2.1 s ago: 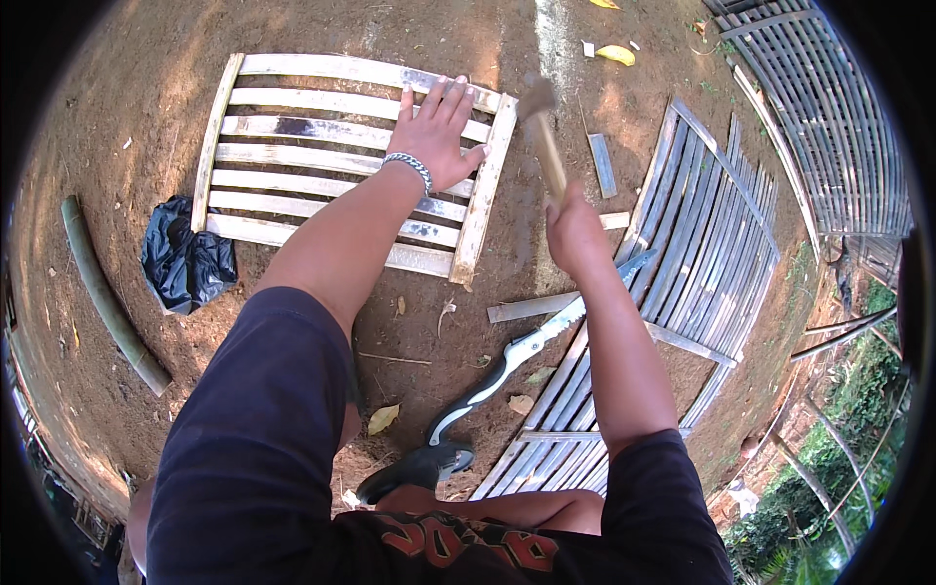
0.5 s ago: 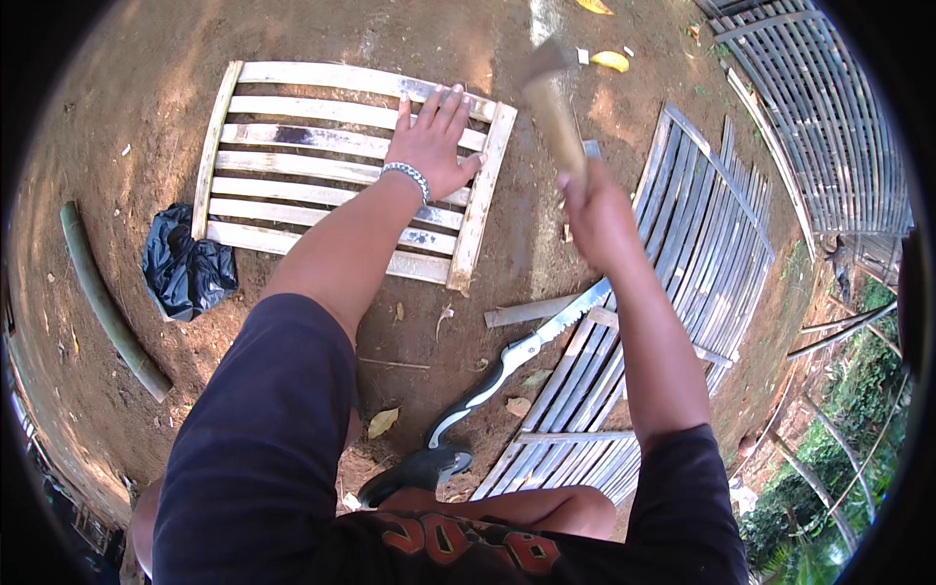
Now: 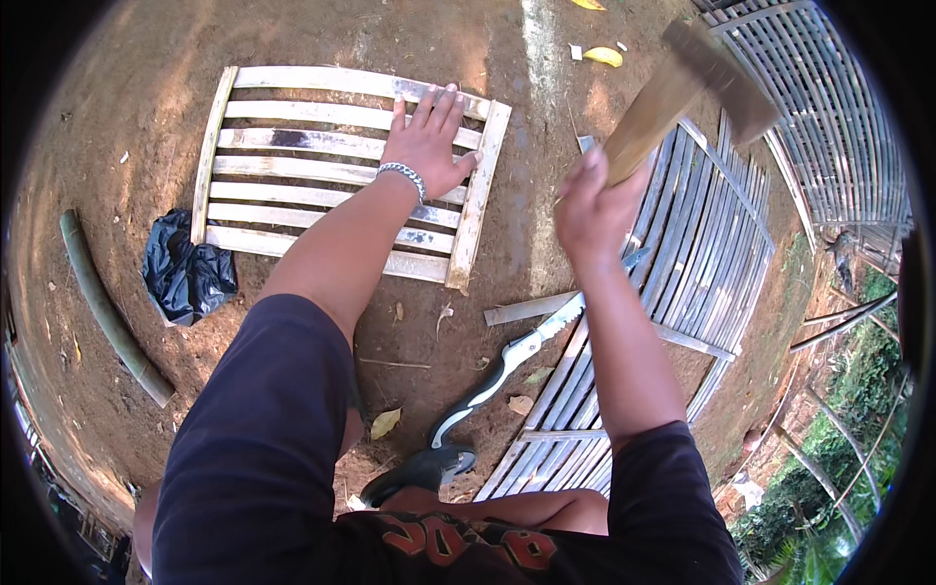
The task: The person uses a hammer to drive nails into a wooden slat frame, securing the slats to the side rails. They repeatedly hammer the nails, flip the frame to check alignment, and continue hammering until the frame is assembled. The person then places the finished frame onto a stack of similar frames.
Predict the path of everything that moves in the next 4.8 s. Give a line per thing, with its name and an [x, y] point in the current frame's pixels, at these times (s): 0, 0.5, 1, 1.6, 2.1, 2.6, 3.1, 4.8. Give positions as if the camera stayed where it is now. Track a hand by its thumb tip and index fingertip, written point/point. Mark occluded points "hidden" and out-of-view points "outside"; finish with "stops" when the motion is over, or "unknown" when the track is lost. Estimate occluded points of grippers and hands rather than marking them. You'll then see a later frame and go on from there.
small bamboo slat frame: [348, 171] [348, 171] [349, 164] [351, 159] [349, 175] [366, 206] [366, 121] [290, 224]
wooden-handled hatchet hammer: [655, 117] [569, 294] [494, 355] [485, 363] stops
left hand: [475, 152]/[461, 97] [445, 151]/[435, 101] [213, 196]/[203, 169] [224, 168]/[212, 160] [205, 184]/[212, 180] [177, 229]/[199, 204] [200, 138]/[209, 134] [88, 209]/[117, 185]
right hand: [564, 162]/[582, 167] [542, 341]/[572, 315] [485, 394]/[519, 362] [460, 273]/[500, 249] [508, 275]/[521, 260] [606, 263]/[628, 234] [627, 135]/[619, 143] [612, 274]/[601, 247]

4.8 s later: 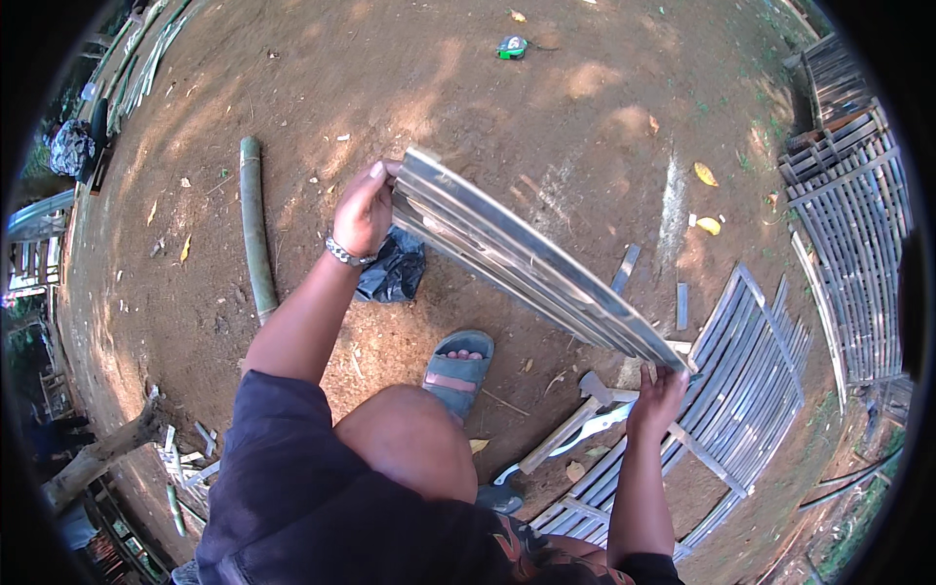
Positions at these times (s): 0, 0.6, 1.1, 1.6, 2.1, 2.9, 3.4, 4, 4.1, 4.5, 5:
small bamboo slat frame: [526, 273] [492, 329] [494, 330] [489, 308] [583, 192] [559, 258] [551, 254] [541, 254] stops
wooden-handled hatchet hammer: [563, 430] [563, 430] [563, 430] [563, 430] [563, 430] [563, 430] [563, 430] [558, 420] [559, 418] [568, 423] [589, 396]
left hand: [378, 167]/[408, 170] [308, 230]/[373, 237] [313, 211]/[376, 222] [405, 248]/[429, 238] [538, 115]/[548, 120] [598, 217]/[601, 199] [582, 277]/[604, 250] [559, 265]/[573, 254] stops
right hand: [681, 372]/[676, 357] [641, 440]/[641, 413] [586, 439]/[573, 430] [537, 418]/[534, 408] [606, 371]/[632, 361] [526, 313]/[508, 316] [536, 402]/[550, 395] [542, 427]/[568, 429] [542, 424]/[568, 427] [545, 429]/[569, 431] [570, 414]/[582, 398]

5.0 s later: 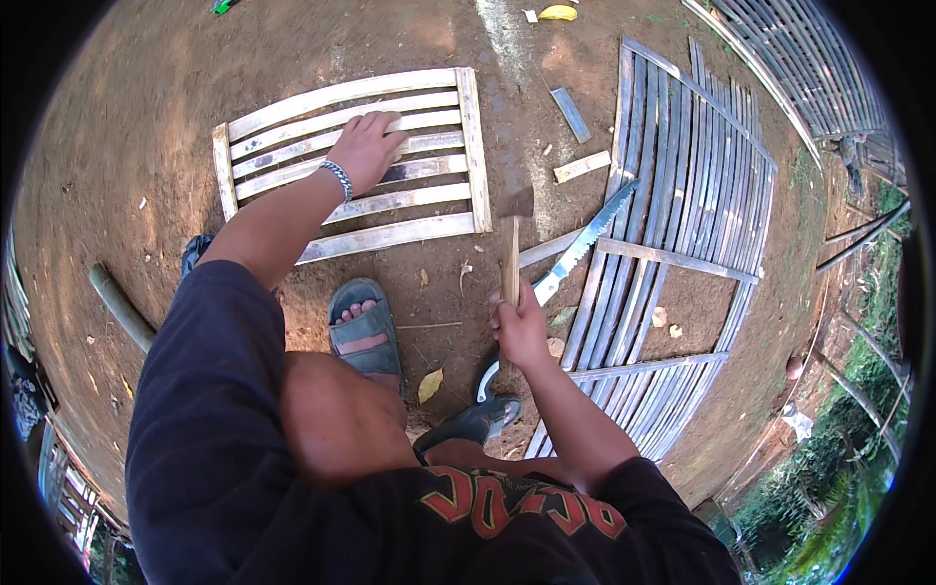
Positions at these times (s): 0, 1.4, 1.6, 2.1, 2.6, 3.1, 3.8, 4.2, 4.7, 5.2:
wooden-handled hatchet hammer: [510, 271] [593, 102] [508, 156] [531, 112] [596, 96] [659, 115] [514, 196] [541, 308] [552, 82] [529, 83]
right hand: [500, 302]/[505, 276] [530, 167]/[536, 171] [513, 190]/[530, 185] [528, 171]/[543, 169] [535, 159]/[549, 151] [570, 163]/[573, 157] [509, 240]/[519, 241] [528, 346]/[543, 326] [542, 152]/[559, 137] [526, 143]/[545, 142]

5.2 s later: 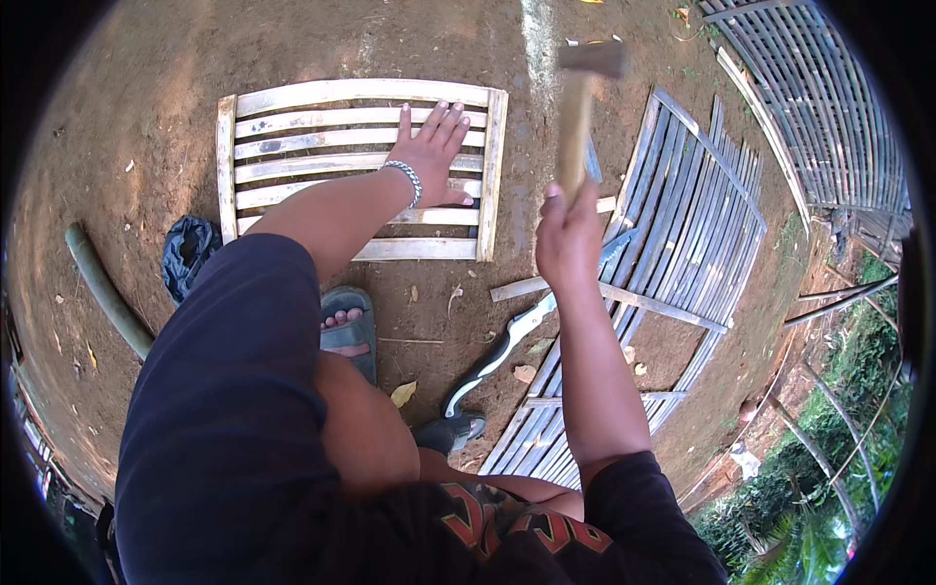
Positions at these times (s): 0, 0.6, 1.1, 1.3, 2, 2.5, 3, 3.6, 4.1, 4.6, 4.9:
small bamboo slat frame: [361, 164] [361, 164] [361, 164] [361, 164] [361, 164] [365, 159] [363, 154] [395, 274] [357, 324] [391, 175] [379, 155]
wooden-handled hatchet hammer: [576, 132] [607, 175] [533, 169] [659, 146] [543, 223] [490, 344] [480, 351] stops
right hand: [556, 190]/[572, 190] [543, 214]/[561, 209] [526, 215]/[549, 211] [559, 187]/[575, 189] [525, 268]/[539, 260] [471, 385]/[499, 359] [481, 366]/[506, 338] [618, 270]/[569, 270] [520, 335]/[514, 326] [537, 211]/[546, 195] [510, 189]/[521, 173]

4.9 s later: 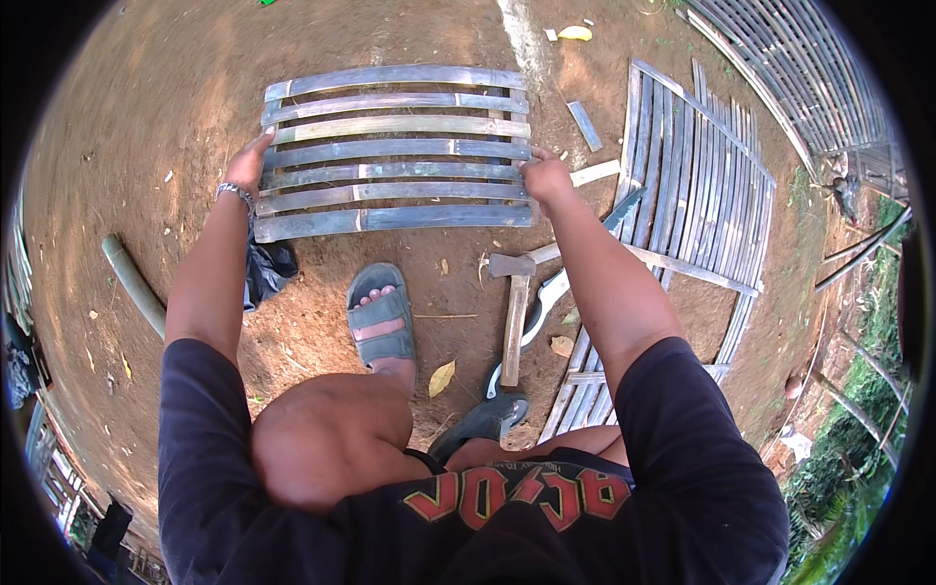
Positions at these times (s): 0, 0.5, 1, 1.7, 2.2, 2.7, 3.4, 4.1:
small bamboo slat frame: [396, 146] [387, 143] [417, 153] stops
left hand: [271, 129]/[273, 136] [251, 139]/[241, 149] [328, 483]/[341, 488] [287, 565]/[255, 487] [228, 529]/[209, 437] [458, 556]/[431, 542] [616, 541]/[621, 516] unknown
right hand: [520, 166]/[527, 152] [508, 196]/[527, 177] [506, 512]/[500, 505] outside outside/[362, 582] outside outside outside

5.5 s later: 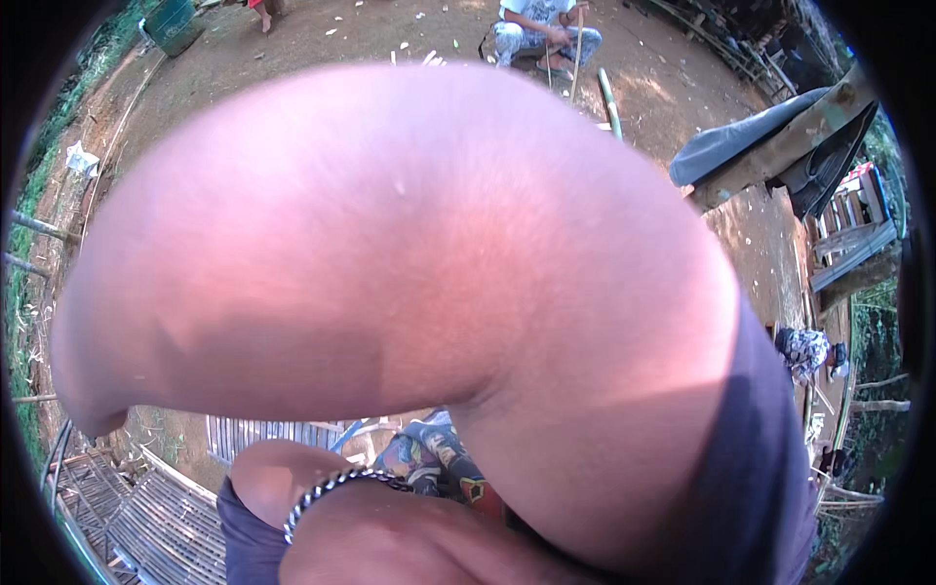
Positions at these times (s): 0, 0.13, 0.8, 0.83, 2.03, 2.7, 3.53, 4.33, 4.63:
small bamboo slat frame: [424, 461] [424, 461] [424, 461] [424, 461] [419, 454] [304, 407] [266, 361] stops
left hand: [376, 522]/[479, 446] [364, 515]/[472, 436] [439, 464]/[455, 459] [450, 466]/[466, 461] [434, 458]/[435, 465] [309, 419]/[311, 424] [299, 380]/[307, 385] [294, 379]/[300, 391] [308, 366]/[299, 387]
right hand: [184, 340]/[182, 336] [174, 348]/[174, 344] [562, 255]/[558, 243] [563, 253]/[559, 241] [355, 260]/[355, 253] [338, 376]/[347, 373] [278, 335]/[285, 323] [293, 342]/[280, 337] [303, 350]/[287, 346]

